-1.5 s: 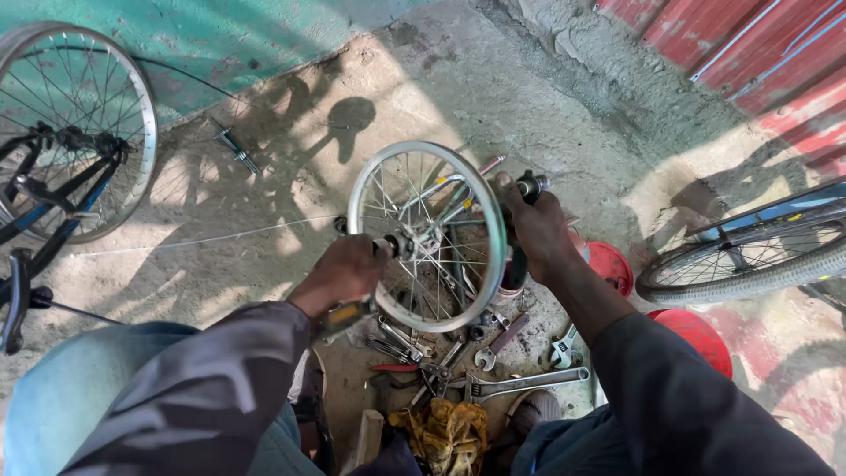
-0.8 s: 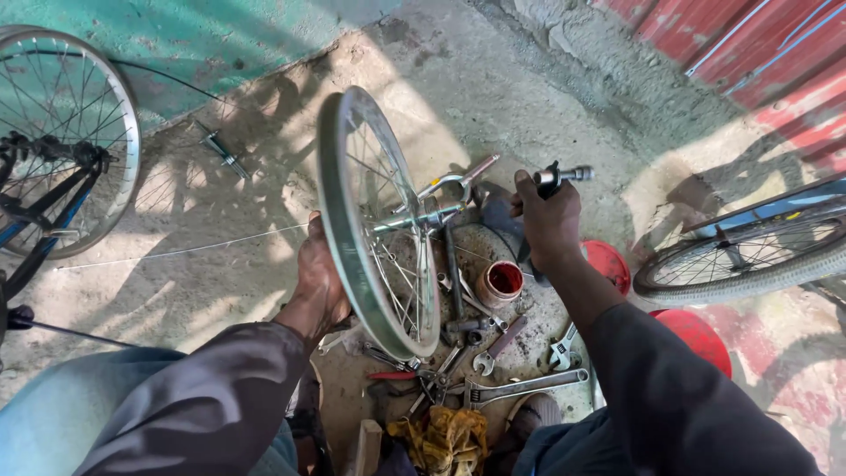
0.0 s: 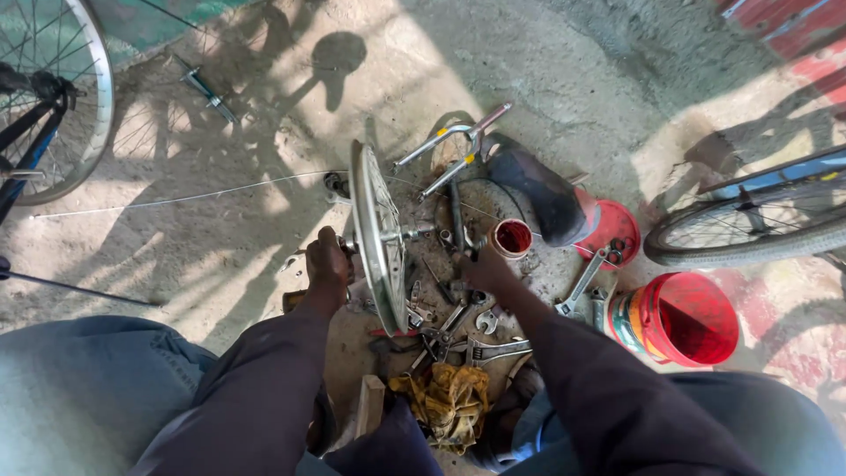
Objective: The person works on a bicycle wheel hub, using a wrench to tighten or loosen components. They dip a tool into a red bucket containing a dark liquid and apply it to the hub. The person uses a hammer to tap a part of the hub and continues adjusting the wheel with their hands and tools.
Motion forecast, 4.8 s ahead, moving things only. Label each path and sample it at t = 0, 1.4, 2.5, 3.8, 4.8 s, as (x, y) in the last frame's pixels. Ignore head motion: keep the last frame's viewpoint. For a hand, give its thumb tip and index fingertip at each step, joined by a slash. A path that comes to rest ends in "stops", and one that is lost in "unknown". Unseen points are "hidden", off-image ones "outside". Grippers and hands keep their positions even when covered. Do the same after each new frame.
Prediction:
small silver spoked wheel: (381, 238) (445, 81) (470, 134) (445, 141) (498, 148)
silver crank arm with black pedal: hidden (583, 63) (680, 21) outside (663, 44)
black-handled ratchet socket wrench: (465, 258) (477, 306) stops
left hand: (337, 231)/(351, 248) (360, 55)/(386, 85) (345, 78)/(370, 124) (350, 79)/(380, 116) (416, 98)/(437, 161)
right hand: (454, 264)/(470, 258) (580, 65)/(579, 94) (629, 16)/(578, 44) (639, 14)/outside (615, 65)/(558, 79)

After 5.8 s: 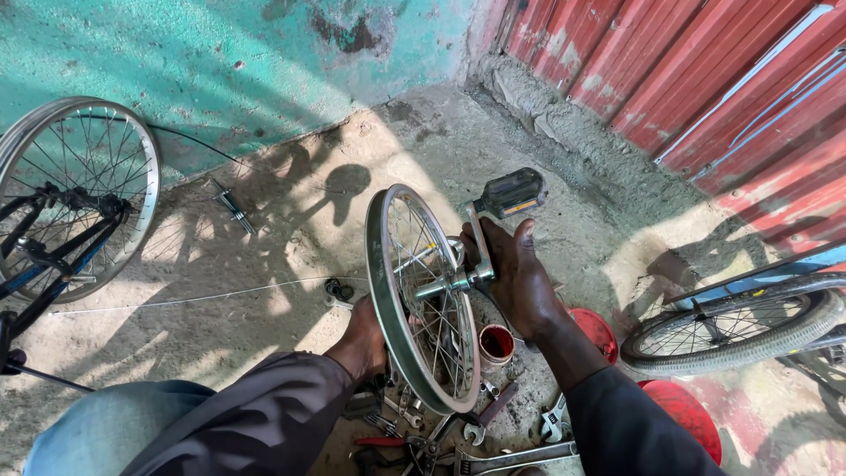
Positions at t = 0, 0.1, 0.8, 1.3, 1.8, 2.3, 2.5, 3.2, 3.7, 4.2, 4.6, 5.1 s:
small silver spoked wheel: (426, 294) (426, 291) (425, 287) (411, 291) (425, 284) (425, 295) (392, 306) (327, 294) (349, 300) (365, 271) (368, 287) (372, 286)
silver crank arm with black pedal: (494, 212) (497, 211) (500, 207) (491, 191) (525, 183) (510, 220) (473, 240) (393, 215) (415, 208) (442, 156) (459, 171) (476, 180)
small axle nut: hidden hidden hidden hidden hidden hidden hidden hidden (434, 271) (471, 252) (470, 259) (470, 265)
left hand: (384, 260)/(404, 289) (382, 263)/(402, 290) (383, 260)/(397, 283) (393, 237)/(404, 255) (421, 241)/(432, 254) (435, 281)/(430, 277) (406, 286)/(391, 286) (309, 279)/(313, 285) (342, 286)/(323, 293) (363, 250)/(353, 248) (379, 259)/(368, 256) (380, 262)/(370, 258)
right hand: (537, 222)/(477, 218) (541, 220)/(479, 216) (545, 219)/(476, 212) (557, 226)/(470, 200) (495, 233)/(494, 198) (502, 238)/(484, 224) (472, 253)/(451, 239) (416, 338)/(414, 340) (435, 270)/(430, 264) (479, 260)/(477, 241) (473, 268)/(471, 245) (478, 269)/(473, 252)

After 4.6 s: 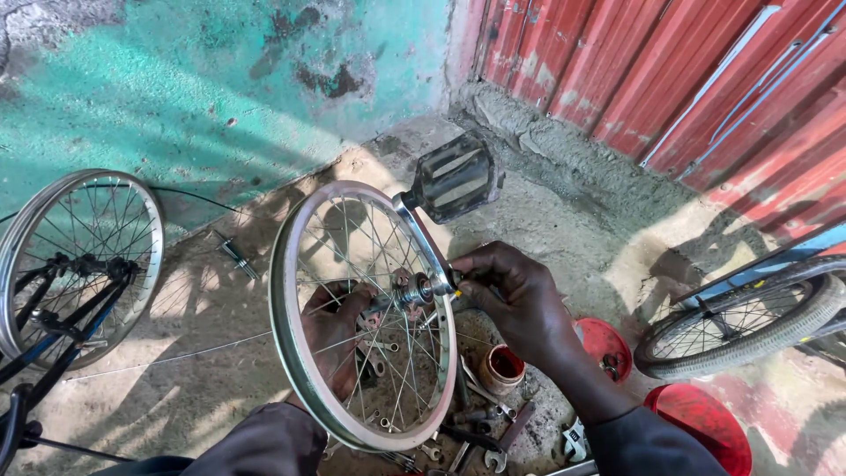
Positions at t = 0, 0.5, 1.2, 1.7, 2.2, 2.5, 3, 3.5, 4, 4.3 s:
silver crank arm with black pedal: (440, 196) (458, 202) (452, 197) (456, 202) stops
small axle nut: (455, 278) (456, 283) (458, 283) (462, 288) stops
left hand: (373, 287)/(363, 285) (375, 289)/(365, 287) (353, 306)/(347, 304) (360, 307)/(354, 305) (364, 310)/(358, 308) stops
right hand: (459, 286)/(454, 264) (464, 286)/(458, 271) (463, 288)/(461, 271) (466, 291)/(466, 276) (467, 291)/(473, 287) stops

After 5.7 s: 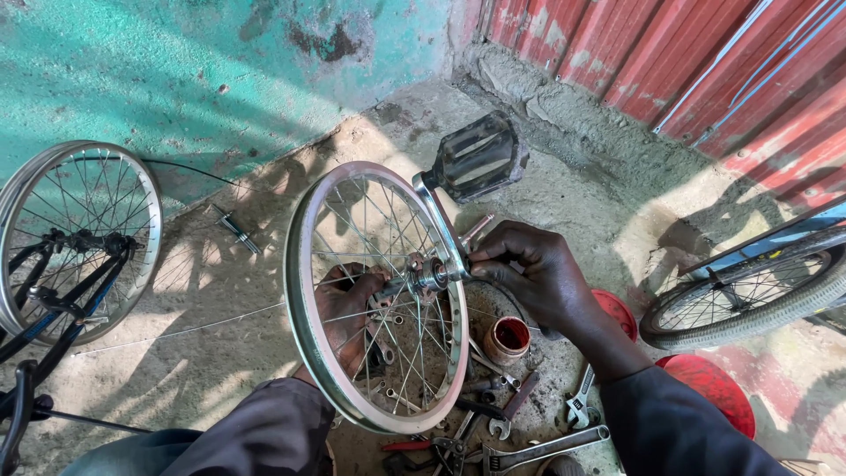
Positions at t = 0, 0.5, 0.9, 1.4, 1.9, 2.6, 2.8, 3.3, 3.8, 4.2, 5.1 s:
small silver spoked wheel: (377, 296) (376, 297) (375, 299) (382, 301) (462, 318) (407, 364) (383, 344) (390, 351) (397, 344) (420, 360) (434, 368)
silver crank arm with black pedal: (464, 175) (459, 173) (458, 174) (466, 181) (442, 224) (418, 354) (396, 355) (398, 375) (407, 356) (436, 380) (455, 421)
black-handled ratchet socket wrench: (480, 406) (480, 406) (480, 406) (480, 406) hidden hidden hidden (470, 398) (518, 339) (546, 302) (471, 387)
left hand: (386, 275)/(377, 273) (388, 278)/(381, 276) (386, 280)/(378, 279) (395, 280)/(386, 281) (294, 310)/(298, 321) (407, 342)/(422, 358) (408, 331)/(403, 342) (419, 360)/(412, 369) (424, 336)/(411, 351) (452, 366)/(446, 367) (456, 387)/(461, 401)
right hand: (472, 264)/(471, 257) (472, 264)/(469, 254) (472, 268)/(472, 263) (475, 260)/(468, 242) (461, 285)/(473, 279) (432, 321)/(420, 304) (474, 284)/(475, 278) (452, 394)/(463, 394) (506, 323)/(507, 319) (547, 262)/(518, 264) (469, 385)/(471, 383)

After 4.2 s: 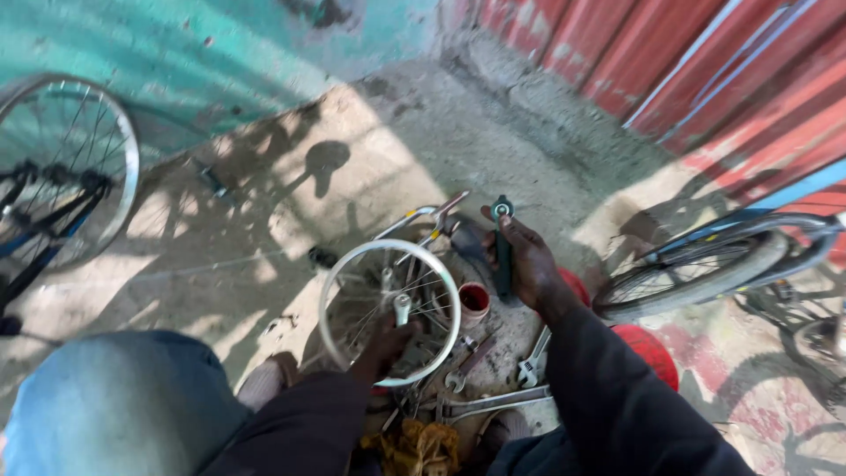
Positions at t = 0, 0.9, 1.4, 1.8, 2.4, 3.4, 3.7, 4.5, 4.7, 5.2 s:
small silver spoked wheel: (390, 312) (403, 322) (403, 323) (404, 322) (399, 323) (387, 325) (390, 323) (393, 317) stops
silver crank arm with black pedal: (403, 331) (419, 371) (419, 378) (424, 387) (419, 385) (399, 389) (405, 387) (399, 375) (400, 377) (405, 378)
black-handled ratchet socket wrench: (502, 245) (432, 330) (430, 341) (423, 339) (418, 351) (416, 366) (406, 366) (413, 357) (418, 356) (429, 359)
left hand: (419, 318)/(414, 321) (422, 340)/(425, 354) (429, 342)/(429, 341) (417, 341)/(409, 344) (430, 361)/(424, 332) (391, 352)/(389, 346) (405, 348)/(402, 344) (395, 361)/(400, 334) (406, 344)/(403, 332) (408, 350)/(405, 336)
right hand: (509, 214)/(483, 217) (433, 332)/(434, 332) (433, 345)/(425, 333) (432, 341)/(426, 339) (422, 355)/(418, 340) (407, 349)/(408, 334) (396, 361)/(408, 359) (411, 362)/(415, 348) (418, 361)/(417, 346) (421, 372)/(422, 354)

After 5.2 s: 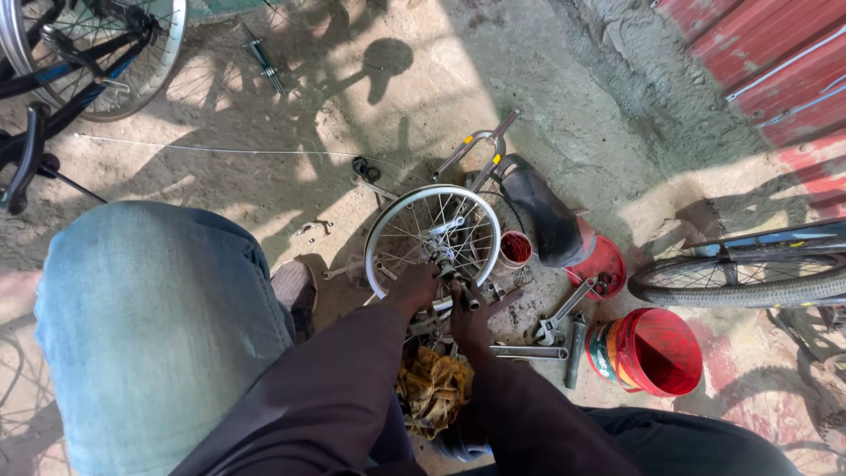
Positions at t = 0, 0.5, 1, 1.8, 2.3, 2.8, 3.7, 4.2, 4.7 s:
black-handled ratchet socket wrench: (464, 294) (460, 287) (458, 292) (459, 279) (451, 282) (445, 282) (453, 281) stops
left hand: (436, 280)/(435, 266) (439, 283)/(437, 267) (434, 286)/(432, 269) (438, 286)/(437, 272) (430, 269)/(422, 272) (428, 273)/(424, 271) (432, 267)/(432, 262) stops
right hand: (448, 305)/(453, 288) (457, 289)/(458, 282) (439, 284)/(434, 280) (460, 285)/(460, 277) (451, 287)/(448, 268) (429, 265)/(421, 261) (448, 287)/(450, 271) (444, 285)/(448, 274) (449, 281)/(447, 286)

